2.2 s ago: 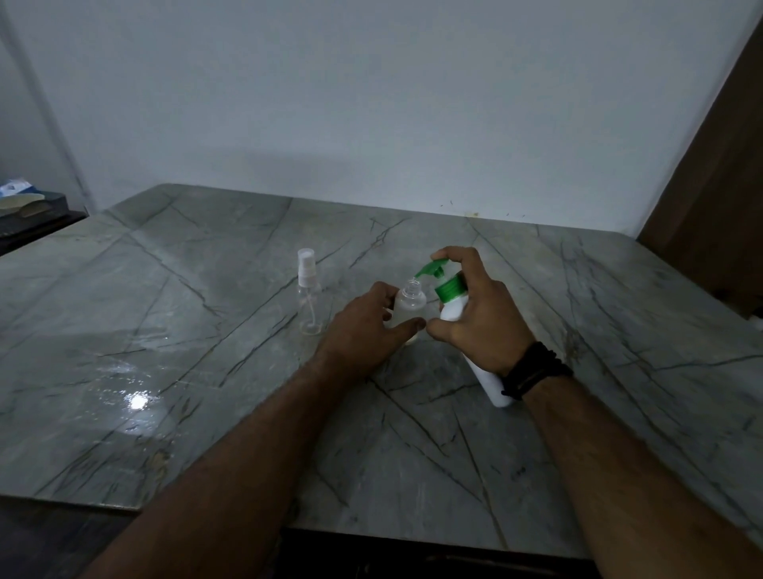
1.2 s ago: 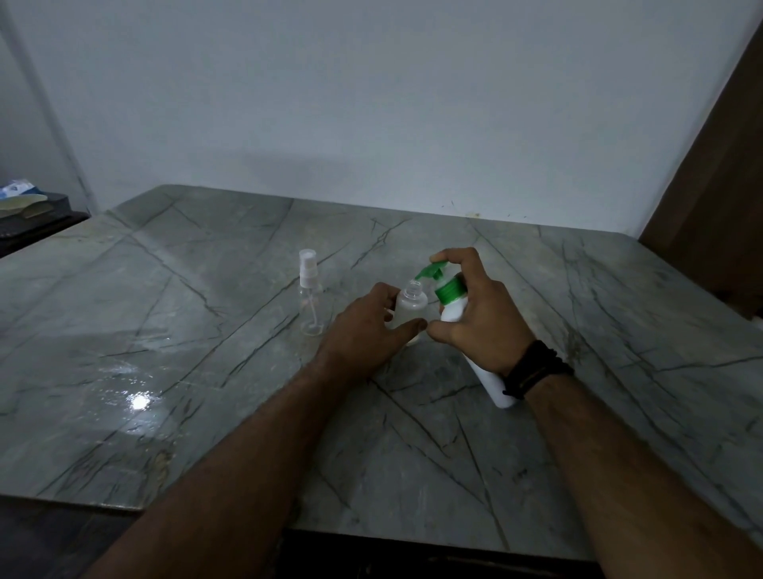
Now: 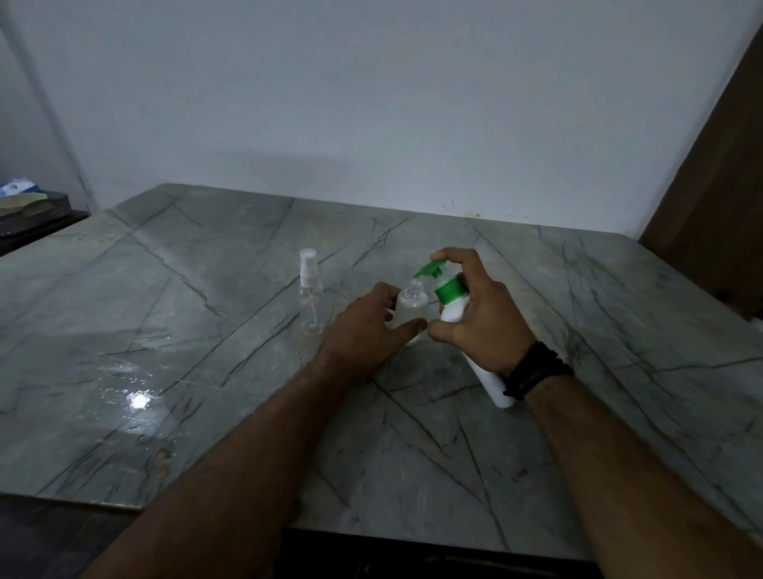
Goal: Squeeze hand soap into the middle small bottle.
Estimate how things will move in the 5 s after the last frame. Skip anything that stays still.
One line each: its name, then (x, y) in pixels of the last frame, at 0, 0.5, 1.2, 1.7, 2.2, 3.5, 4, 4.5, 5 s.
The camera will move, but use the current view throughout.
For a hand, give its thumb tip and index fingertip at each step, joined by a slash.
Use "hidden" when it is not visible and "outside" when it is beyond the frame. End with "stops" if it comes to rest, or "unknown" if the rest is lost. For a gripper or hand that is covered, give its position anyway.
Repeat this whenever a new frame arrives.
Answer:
white Dettol soap bottle with green pump: (473, 334) (474, 334) (473, 333) (474, 334) (473, 335) (473, 335) (474, 334) (475, 319) (485, 287)
left hand: (424, 320)/(402, 292) (425, 320)/(402, 295) (424, 320)/(402, 295) (423, 319)/(402, 294) (424, 320)/(401, 294) (424, 320)/(401, 293) (424, 320)/(401, 294) (431, 317)/(408, 262) (422, 312)/(422, 272)
right hand: (425, 326)/(432, 258) (425, 326)/(435, 262) (424, 326)/(435, 259) (426, 326)/(433, 259) (424, 326)/(434, 263) (427, 328)/(433, 264) (427, 328)/(435, 264) (428, 301)/(458, 236) (438, 254)/(497, 220)

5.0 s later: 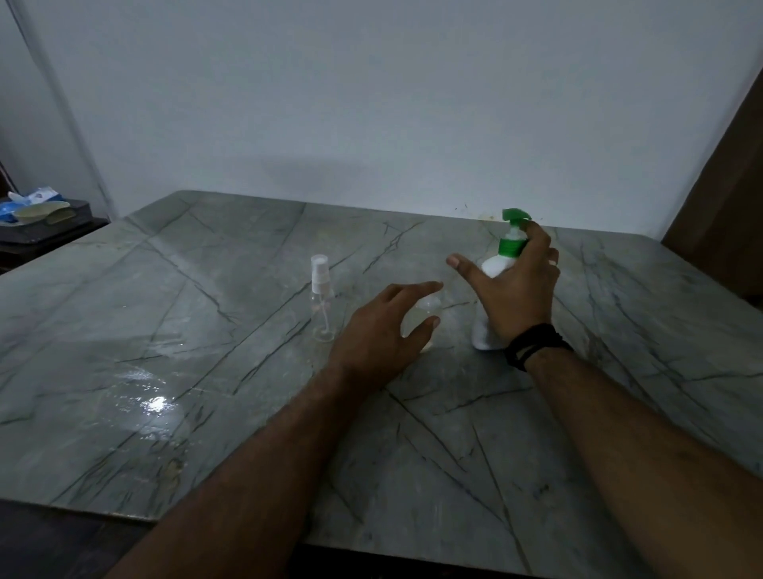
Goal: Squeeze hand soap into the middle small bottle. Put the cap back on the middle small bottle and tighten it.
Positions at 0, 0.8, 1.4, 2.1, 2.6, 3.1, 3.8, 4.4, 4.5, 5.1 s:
white Dettol soap bottle with green pump: (501, 293) (516, 300) stops
blue cap with dip tube: hidden (400, 355) (398, 350) (372, 217) (403, 232) (422, 279) (424, 288) (421, 296) (420, 298) (426, 287)
left hand: (435, 318)/(436, 278) (406, 318)/(399, 308) (407, 348)/(394, 340) (393, 223)/(382, 221) (423, 247)/(410, 242) (440, 284)/(409, 279) (423, 293)/(426, 283) (453, 297)/(436, 276) (444, 285)/(413, 273) (425, 297)/(433, 287)
right hand: (452, 258)/(513, 223) (490, 278)/(565, 238) (414, 318)/(438, 271) (412, 319)/(442, 273) (408, 322)/(446, 270) (403, 325)/(452, 270) stops

